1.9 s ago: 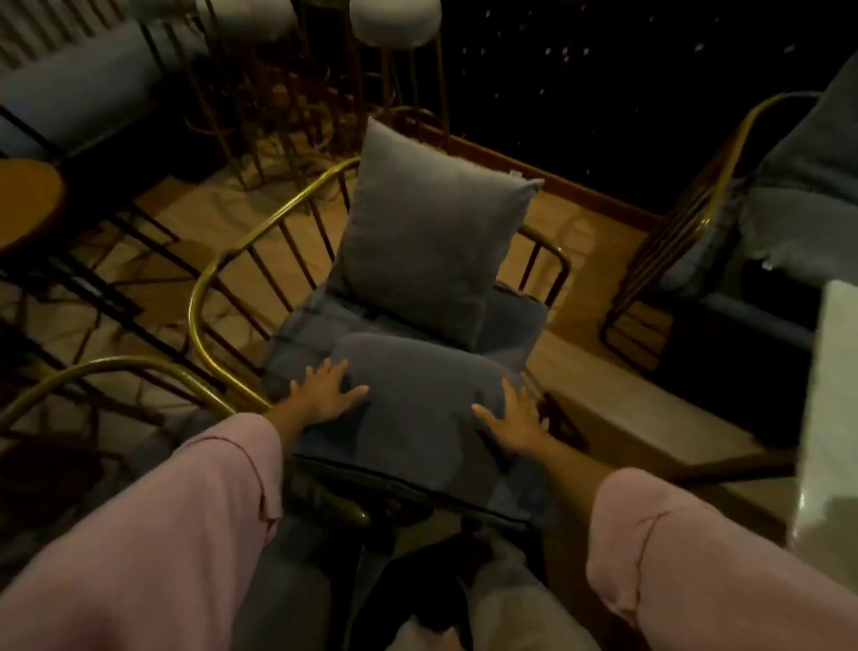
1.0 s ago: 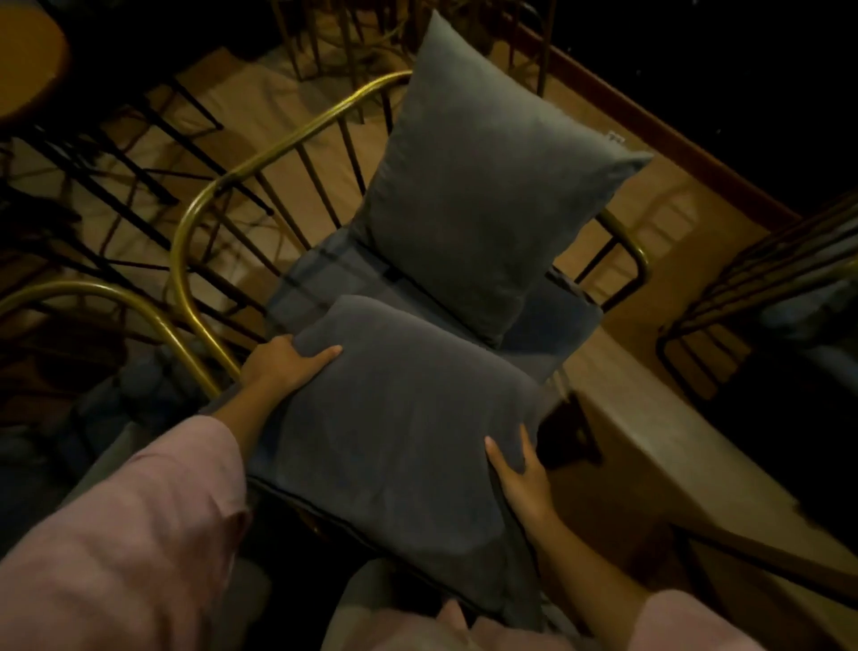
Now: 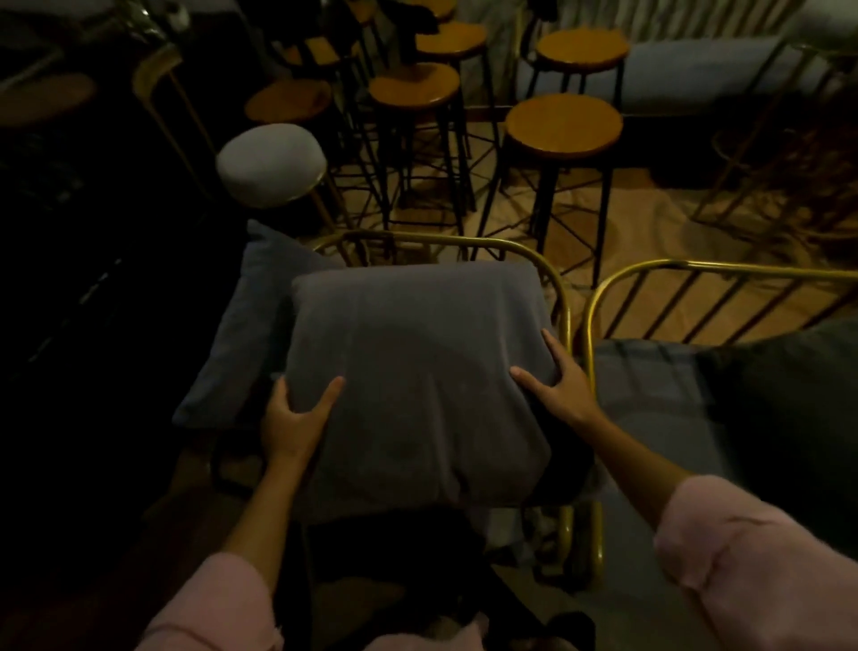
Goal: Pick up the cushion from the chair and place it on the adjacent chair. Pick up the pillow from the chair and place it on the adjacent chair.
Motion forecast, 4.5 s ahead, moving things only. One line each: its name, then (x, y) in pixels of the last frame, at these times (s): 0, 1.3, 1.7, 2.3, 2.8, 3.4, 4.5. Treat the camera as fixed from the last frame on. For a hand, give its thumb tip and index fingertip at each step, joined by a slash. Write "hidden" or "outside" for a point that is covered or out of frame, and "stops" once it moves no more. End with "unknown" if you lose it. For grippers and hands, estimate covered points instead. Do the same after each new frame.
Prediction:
smooth light grey pillow: (798, 423) (798, 423) (798, 423) outside (762, 452) (730, 497) (762, 515)
left hand: (344, 379)/(306, 375) (699, 404)/(685, 365) (798, 399)/(776, 405) (786, 390)/(804, 411) (712, 407)/(719, 428) (693, 441)/(668, 457) (595, 386)/(566, 370)
right hand: (511, 371)/(544, 332) outside outside outside outside outside (677, 429)/(682, 406)

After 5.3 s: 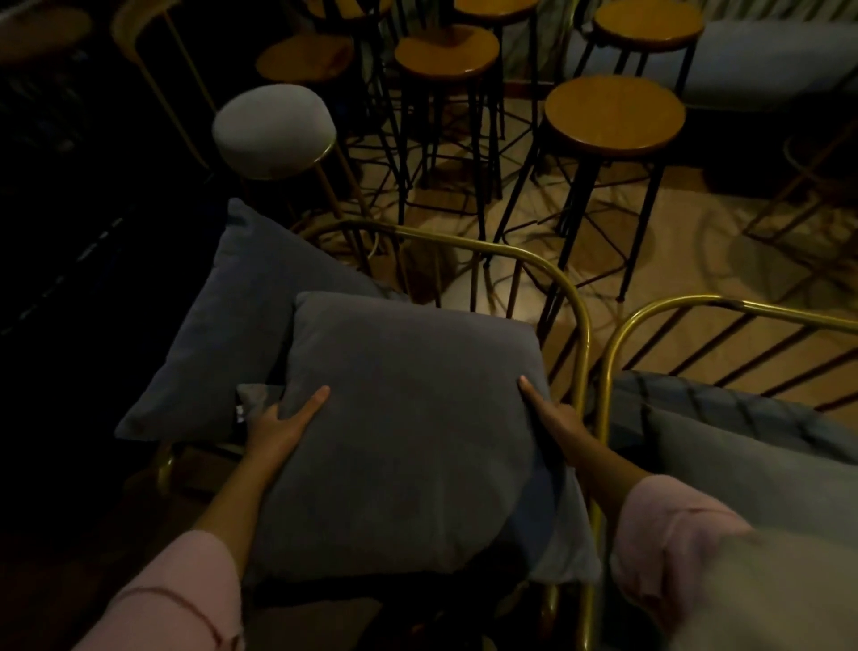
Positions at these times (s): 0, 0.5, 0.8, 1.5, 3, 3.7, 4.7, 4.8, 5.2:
blue-grey square cushion: (416, 436) (465, 434) (700, 408) outside outside stops
wrinkled light grey pillow: (257, 403) (257, 403) (257, 403) (257, 403) (257, 403) (374, 501) (627, 458) (697, 500) (755, 555)
left hand: (330, 391)/(314, 396) (328, 345)/(335, 352) (605, 308)/(564, 300) outside/(802, 265) (367, 544)/(316, 529) (289, 476)/(268, 486) (560, 409)/(524, 407) (669, 455)/(611, 446) outside/(748, 491)
right hand: (520, 375)/(547, 398) (646, 381)/(612, 392) outside outside (548, 466)/(550, 480) (456, 457)/(473, 470) outside outside outside

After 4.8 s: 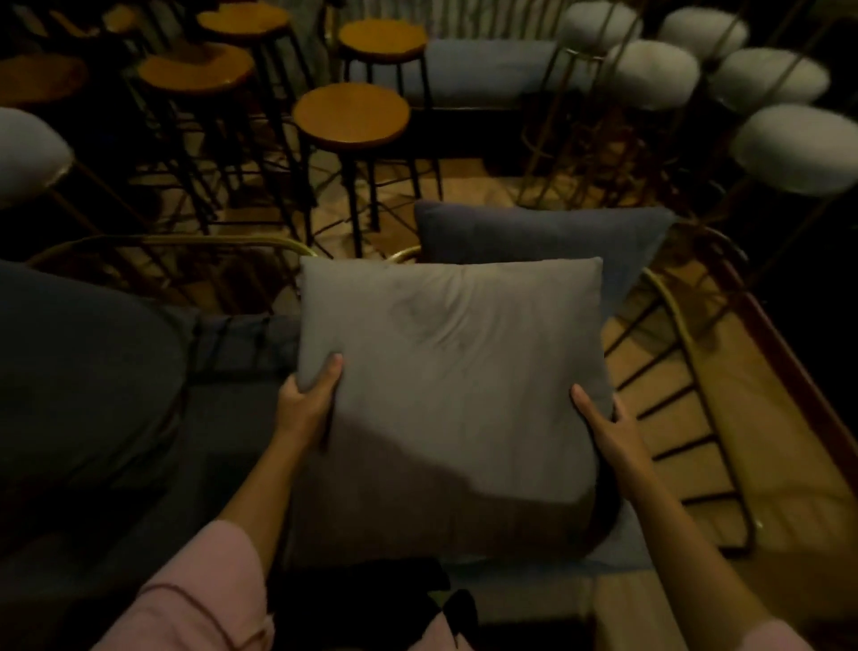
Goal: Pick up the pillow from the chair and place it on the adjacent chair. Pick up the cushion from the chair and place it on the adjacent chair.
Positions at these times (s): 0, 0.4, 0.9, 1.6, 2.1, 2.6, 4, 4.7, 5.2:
wrinkled light grey pillow: (453, 405) (516, 434) (506, 407) (506, 407) (506, 407) (506, 407) (506, 407) (525, 451) (497, 429)
blue-grey square cushion: (74, 383) (74, 383) (74, 383) (74, 383) (16, 371) (34, 376) (182, 433) stops
left hand: (341, 359)/(324, 371) (508, 428)/(444, 377) (446, 444)/(400, 396) outside outside outside (210, 440)/(163, 423) (468, 383)/(443, 381) (407, 325)/(402, 342)
right hand: (573, 386)/(581, 381) (617, 408)/(651, 392) (590, 410)/(626, 391) (207, 393)/(241, 375) (144, 392)/(186, 402) (124, 390)/(164, 407) (307, 431)/(343, 406) (628, 407)/(656, 425) (626, 387)/(607, 395)

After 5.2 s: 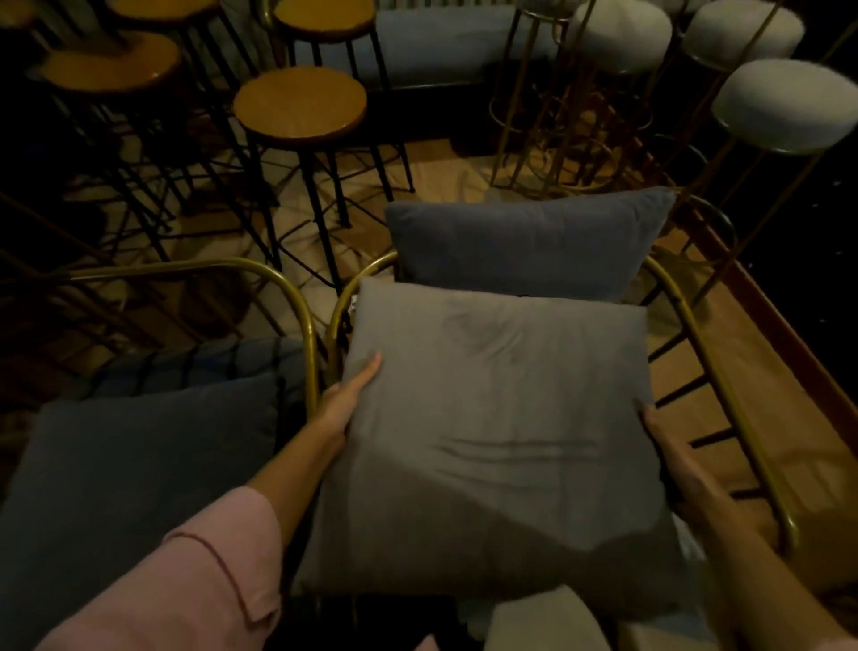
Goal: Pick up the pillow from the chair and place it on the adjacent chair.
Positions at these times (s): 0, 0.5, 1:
wrinkled light grey pillow: (496, 443) (175, 325) (47, 270)
left hand: (386, 357)/(382, 372) outside/(3, 287) outside
right hand: (646, 408)/(618, 406) (283, 278)/(332, 279) (135, 215)/(193, 217)

